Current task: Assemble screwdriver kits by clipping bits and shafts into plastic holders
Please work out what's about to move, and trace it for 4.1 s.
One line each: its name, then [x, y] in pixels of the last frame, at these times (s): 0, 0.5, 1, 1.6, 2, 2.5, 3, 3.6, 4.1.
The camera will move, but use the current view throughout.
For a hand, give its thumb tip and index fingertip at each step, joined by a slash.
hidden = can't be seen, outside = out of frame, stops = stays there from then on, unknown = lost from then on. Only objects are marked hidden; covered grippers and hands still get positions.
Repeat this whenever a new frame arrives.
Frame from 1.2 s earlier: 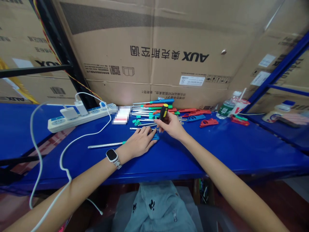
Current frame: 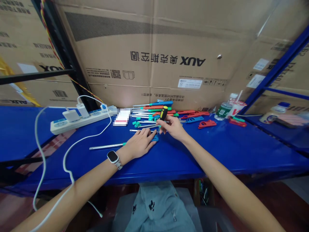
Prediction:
black and yellow screwdriver: [163, 116] [156, 117] [159, 116] [158, 116] [163, 116] [163, 117] [160, 117] [159, 116] [158, 115]
left hand: [157, 141]/[157, 133] [157, 142]/[157, 136] [156, 142]/[156, 136] [156, 142]/[156, 135] [156, 142]/[156, 135] [157, 143]/[157, 133] [169, 111]/[159, 108] [168, 112]/[164, 109] [166, 111]/[164, 106]
right hand: [156, 121]/[158, 122] [154, 123]/[155, 124] [157, 119]/[155, 122] [153, 122]/[155, 123] [154, 119]/[158, 119] [152, 124]/[159, 122] [149, 123]/[156, 121] [152, 123]/[156, 125] [152, 123]/[156, 123]

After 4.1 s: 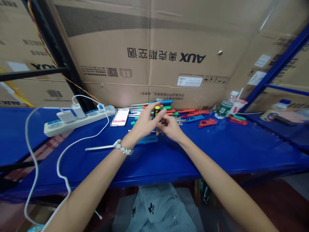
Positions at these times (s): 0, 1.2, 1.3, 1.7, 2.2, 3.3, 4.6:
black and yellow screwdriver: [157, 115] [160, 118] [159, 117] [163, 117] [166, 117] [160, 116] [173, 136]
left hand: [166, 110]/[163, 105] [152, 144]/[152, 138] [152, 144]/[152, 138] [153, 144]/[151, 140] [153, 144]/[151, 140] [152, 145]/[152, 139] [146, 142]/[149, 136]
right hand: [151, 123]/[156, 123] [153, 124]/[155, 124] [155, 123]/[154, 125] [153, 123]/[159, 122] [154, 121]/[162, 121] [156, 121]/[158, 123] [171, 138]/[172, 133]

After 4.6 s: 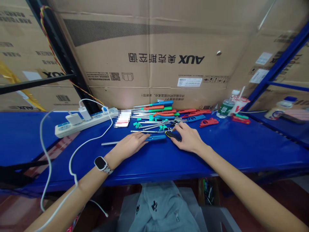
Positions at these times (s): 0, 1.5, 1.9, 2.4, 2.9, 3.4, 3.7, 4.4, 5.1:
blue long-neck lighter: [155, 137] [159, 109] [160, 113] [160, 112] [162, 112] [163, 111] [163, 111] [163, 111] hidden
red plastic handle shell: [209, 122] [209, 122] [209, 122] [209, 122] [209, 122] [203, 123] [204, 122] [189, 124] [156, 138]
left hand: [148, 142]/[151, 136] [152, 111]/[156, 108] [152, 114]/[156, 111] [153, 111]/[156, 111] [156, 110]/[158, 110] [188, 119]/[189, 118] [198, 125]/[198, 121] [183, 124]/[182, 122] [145, 140]/[145, 134]
right hand: [172, 137]/[173, 133] [166, 110]/[164, 109] [167, 113]/[164, 110] [165, 110]/[165, 109] [175, 110]/[172, 109] [206, 122]/[199, 117] [209, 126]/[202, 119] [190, 128]/[189, 123] [161, 112]/[161, 112]

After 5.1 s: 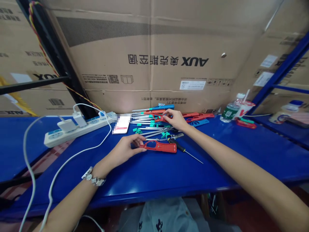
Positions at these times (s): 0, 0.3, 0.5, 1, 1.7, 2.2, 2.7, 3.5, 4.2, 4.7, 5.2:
red plastic handle shell: [157, 117] [157, 122] [154, 129] [150, 129] [159, 117] [157, 125] [154, 135] [150, 129] [161, 114] [154, 123] [151, 122]
left hand: [147, 149]/[147, 141] [147, 156]/[147, 147] [152, 144]/[151, 131] [145, 133]/[146, 126] [160, 153]/[157, 151] [156, 145]/[155, 143] [151, 132]/[153, 134] [143, 128]/[145, 128] [148, 130]/[148, 130] [146, 130]/[148, 131] [153, 136]/[153, 136]
right hand: [163, 116]/[162, 117] [160, 120]/[159, 121] [159, 127]/[159, 129] [157, 158]/[158, 148] [160, 119]/[162, 117] [164, 127]/[163, 125] [165, 132]/[165, 133] [155, 133]/[158, 130] [167, 114]/[166, 110] [167, 122]/[166, 120] [175, 128]/[174, 130]

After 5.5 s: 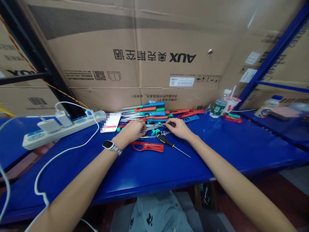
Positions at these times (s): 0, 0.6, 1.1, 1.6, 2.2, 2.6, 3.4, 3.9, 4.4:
metal tube with wires: [147, 130] [143, 128] [144, 128] [140, 121] [134, 122] [124, 136] [123, 143] [118, 146] [119, 147]
left hand: [145, 131]/[145, 131] [143, 127]/[142, 128] [143, 130]/[143, 129] [140, 121]/[139, 122] [135, 123]/[133, 123] [127, 138]/[127, 137] [129, 146]/[127, 143] [145, 150]/[141, 150] [143, 146]/[143, 147]
right hand: [167, 125]/[166, 127] [166, 126]/[165, 125] [162, 118]/[163, 118] [168, 124]/[164, 114] [160, 126]/[159, 127] [150, 146]/[153, 142] [147, 146]/[149, 147] [152, 147]/[151, 148] [152, 145]/[149, 147]

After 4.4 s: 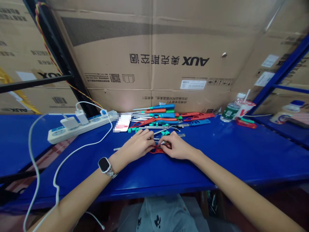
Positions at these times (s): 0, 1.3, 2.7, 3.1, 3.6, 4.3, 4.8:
metal tube with wires: [130, 146] [125, 148] [126, 149] [125, 150] [127, 150] [126, 149] [124, 149]
left hand: [154, 146]/[153, 147] [154, 151]/[156, 153] [159, 153]/[156, 156] [163, 147]/[159, 142] [164, 149]/[160, 146] [162, 156]/[160, 149] [161, 153]/[156, 147]
right hand: [162, 146]/[159, 147] [159, 147]/[156, 143] [164, 148]/[161, 145] [164, 149]/[162, 145] stops

